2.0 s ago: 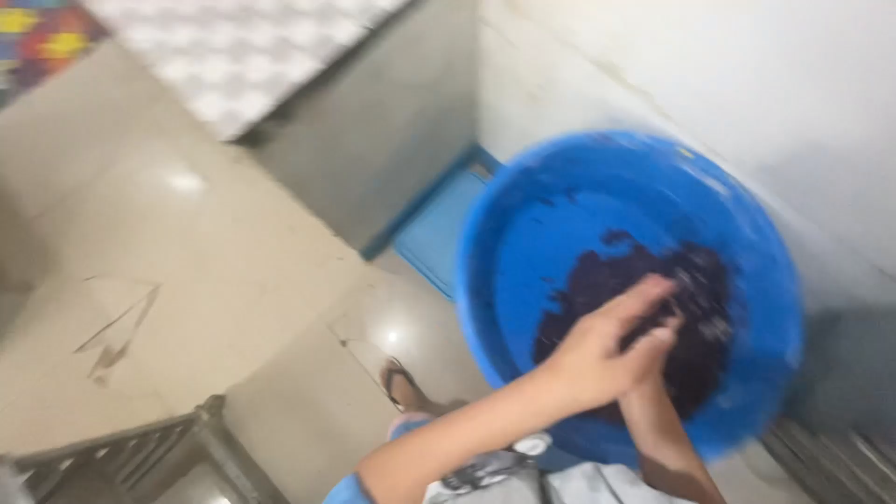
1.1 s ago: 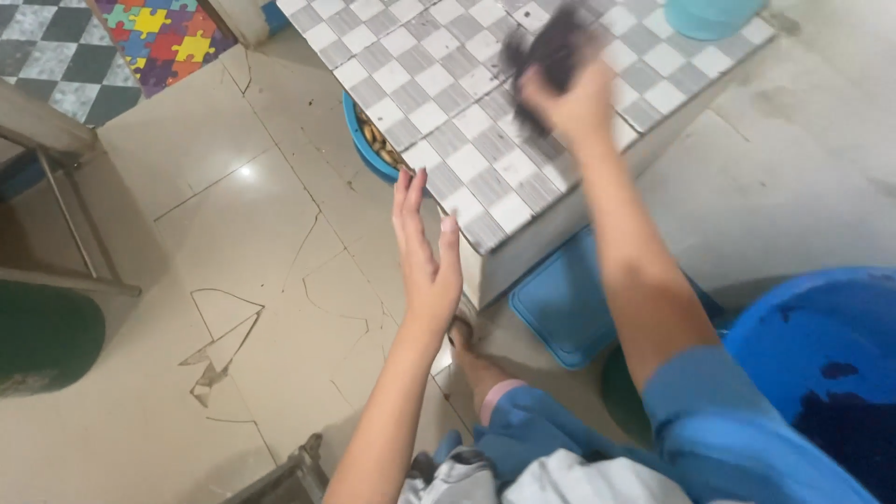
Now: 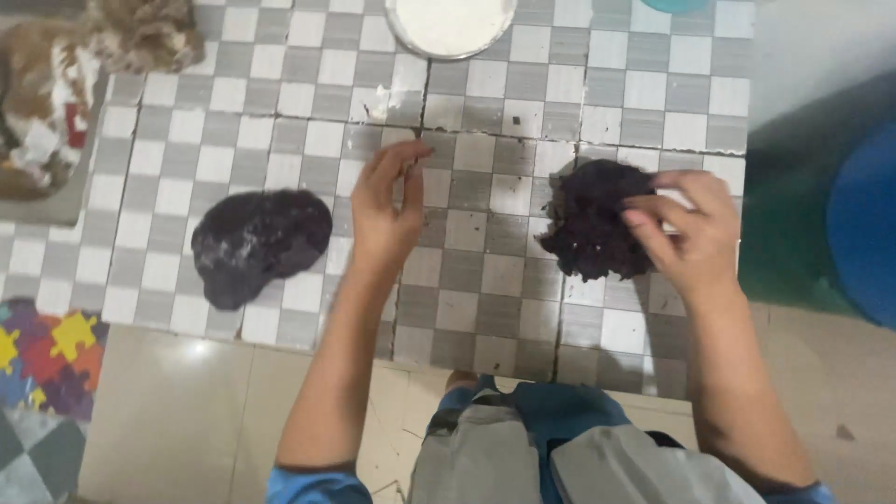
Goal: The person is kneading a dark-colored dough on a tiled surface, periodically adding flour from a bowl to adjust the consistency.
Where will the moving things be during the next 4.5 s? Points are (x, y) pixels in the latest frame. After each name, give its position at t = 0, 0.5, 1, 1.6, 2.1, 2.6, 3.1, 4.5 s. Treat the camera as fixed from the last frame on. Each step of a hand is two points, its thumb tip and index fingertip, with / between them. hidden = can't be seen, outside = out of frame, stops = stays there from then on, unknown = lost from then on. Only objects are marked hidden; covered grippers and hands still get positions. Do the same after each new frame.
dark purple dough lump: (599, 220) (606, 226) (606, 226) (606, 226) (606, 226) (606, 226) (606, 226) (585, 198)
left hand: (412, 164)/(428, 146) (477, 38)/outside outside outside (641, 152)/(635, 147) (669, 184)/(676, 186) (617, 151)/(633, 150) (571, 130)/(579, 132)
right hand: (624, 215)/(630, 206) (674, 276)/(673, 265) (698, 289)/(684, 288) (685, 282)/(670, 282) (732, 278)/(727, 267) (708, 267)/(699, 261) (707, 264)/(697, 258) (525, 196)/(557, 108)

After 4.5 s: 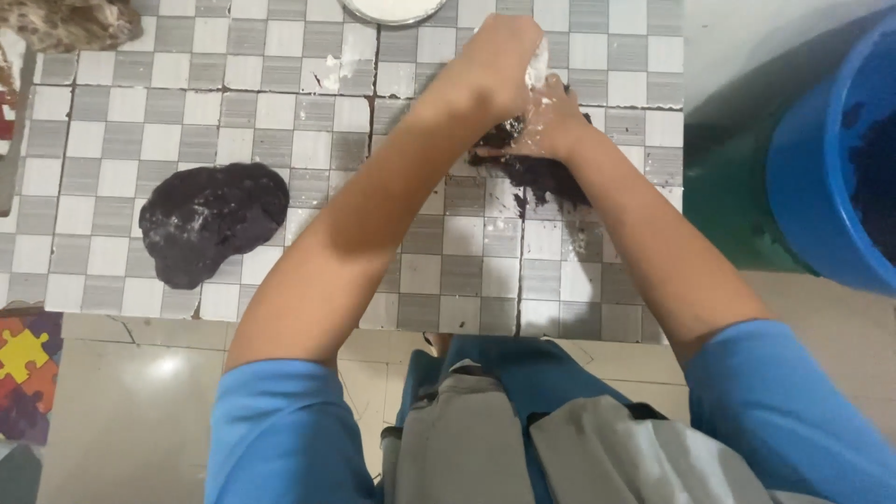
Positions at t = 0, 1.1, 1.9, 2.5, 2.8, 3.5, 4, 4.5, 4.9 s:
dark purple dough lump: (535, 157) (554, 171) (547, 156) (516, 123) (519, 86) (527, 138) (527, 136) (538, 196) (527, 145)
left hand: (514, 87)/(521, 87) (594, 105)/(607, 107) (540, 97)/(521, 62) (531, 178)/(512, 128) (530, 98)/(517, 57) (529, 194)/(515, 139) (509, 47)/(504, 45) (512, 255)/(536, 220) (560, 194)/(537, 131)
right hand: (477, 156)/(502, 70) (602, 114)/(579, 127) (563, 186)/(597, 116) (535, 144)/(538, 106) (532, 76)/(539, 73) (528, 186)/(541, 149) (547, 65)/(559, 60) (551, 264)/(550, 207) (531, 171)/(543, 116)

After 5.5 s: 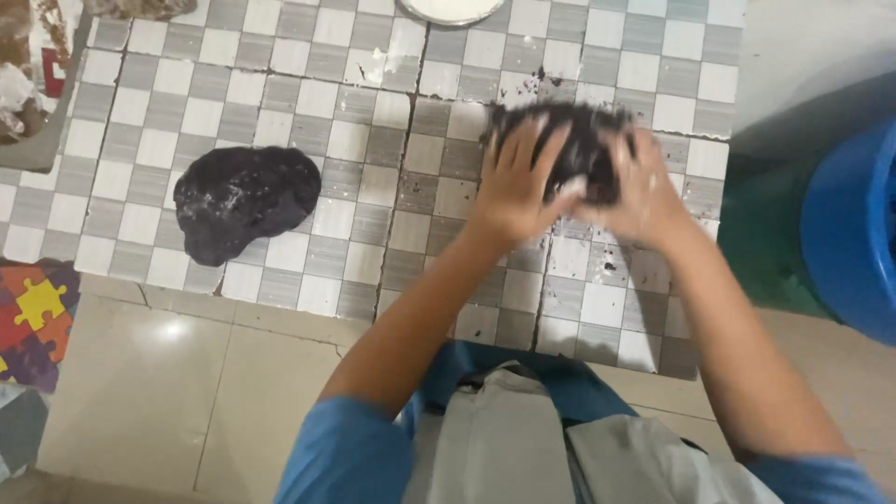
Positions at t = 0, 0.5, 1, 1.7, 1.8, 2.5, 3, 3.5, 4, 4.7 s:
dark purple dough lump: (567, 147) (549, 174) (559, 182) (557, 183) (558, 183) (563, 202) (563, 202) (563, 202) (563, 202) (570, 234)
left hand: (584, 182)/(568, 126) (482, 75)/(489, 85) (472, 0)/outside outside outside (601, 103)/(652, 64) (591, 121)/(646, 77) (621, 108)/(645, 99) (623, 115)/(629, 122) (570, 281)/(559, 207)
right hand: (561, 211)/(585, 127) (551, 145)/(573, 134) (547, 192)/(561, 172) (553, 184)/(561, 167) (553, 185)/(562, 168) (604, 145)/(602, 150) (576, 145)/(586, 170) (584, 147)/(591, 165) (619, 163)/(617, 108) (557, 277)/(618, 205)

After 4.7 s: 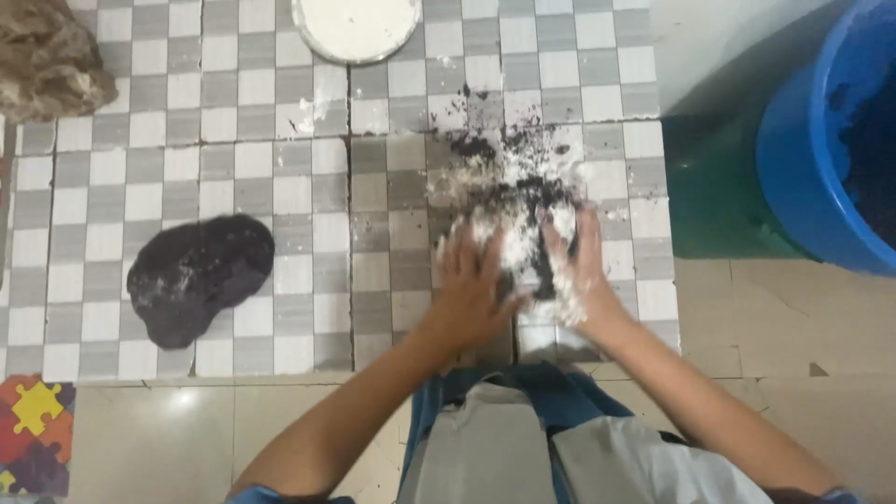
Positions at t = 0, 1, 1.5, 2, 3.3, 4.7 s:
dark purple dough lump: (521, 245) (510, 159) (519, 192) (533, 271) (523, 228) (528, 234)
left hand: (532, 290)/(505, 220) (519, 185)/(501, 135) (457, 155)/(448, 133) (547, 338)/(530, 268) (457, 253)/(454, 220) (553, 291)/(520, 234)
right hand: (518, 288)/(560, 208) (507, 218)/(529, 130) (560, 140)/(572, 133) (548, 291)/(564, 239) (598, 249)/(607, 222) (532, 284)/(522, 240)

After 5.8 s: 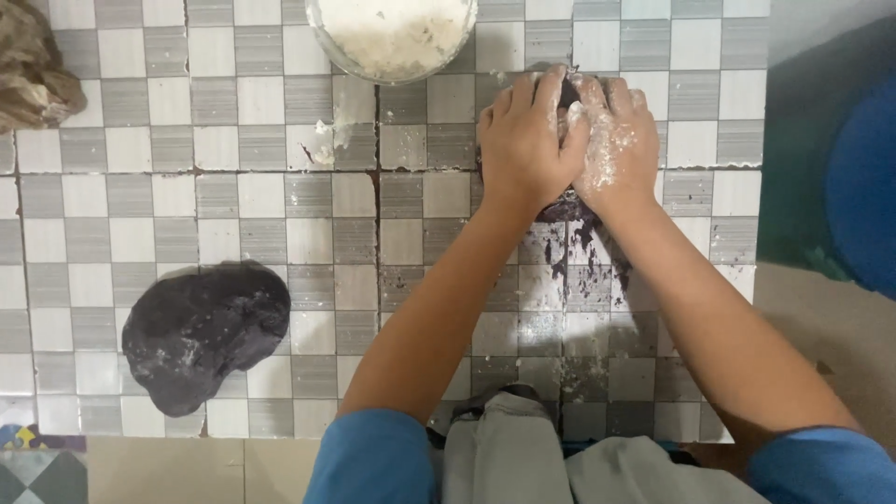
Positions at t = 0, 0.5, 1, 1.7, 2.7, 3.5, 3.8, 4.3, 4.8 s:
dark purple dough lump: (563, 133) (566, 127) (573, 236) (565, 250) (579, 227) (570, 257) stops
left hand: (579, 119)/(557, 73) (583, 101)/(558, 62) (605, 297)/(575, 226) (565, 245)/(558, 205) (592, 219)/(574, 176) (412, 29)/outside (443, 28)/outside outside outside
right hand: (574, 110)/(581, 82) (570, 94)/(575, 70) (571, 259)/(587, 225) (578, 237)/(566, 203) (582, 207)/(585, 181) (753, 285)/(729, 274) (862, 367)/(836, 347) (772, 352)/(730, 353) (776, 360)/(733, 362)

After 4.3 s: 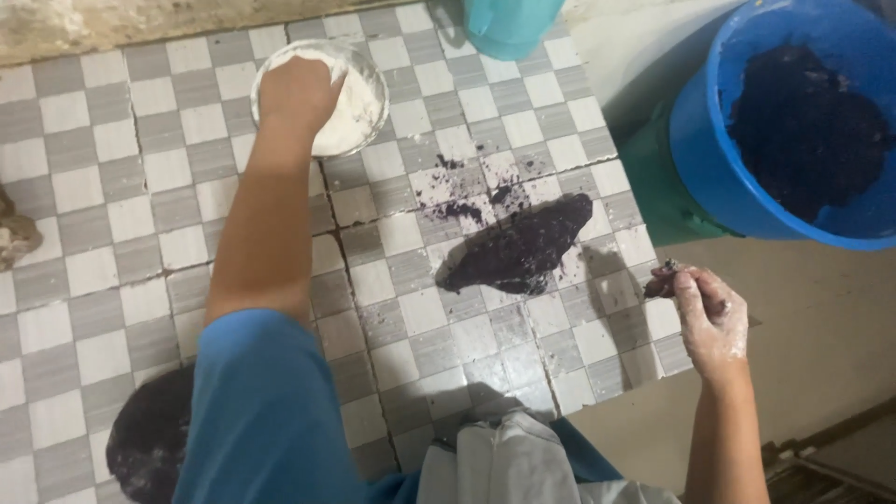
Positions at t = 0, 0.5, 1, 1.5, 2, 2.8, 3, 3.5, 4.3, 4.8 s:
left hand: (343, 71)/(317, 100) (315, 81)/(311, 81) (316, 61)/(296, 72) (463, 107)/(437, 88) (553, 171)/(555, 153) (565, 176)/(542, 163) (527, 155)/(527, 149) (543, 168)/(488, 154) (563, 230)/(549, 223) (546, 221)/(542, 228)
right hand: (679, 273)/(656, 288) (683, 277)/(660, 293) (702, 290)/(676, 299) (681, 266)/(664, 266) (536, 192)/(530, 195) (583, 166)/(526, 176) (586, 153)/(507, 169) (559, 129)/(496, 145) (647, 142)/(547, 155) (656, 144)/(550, 159)

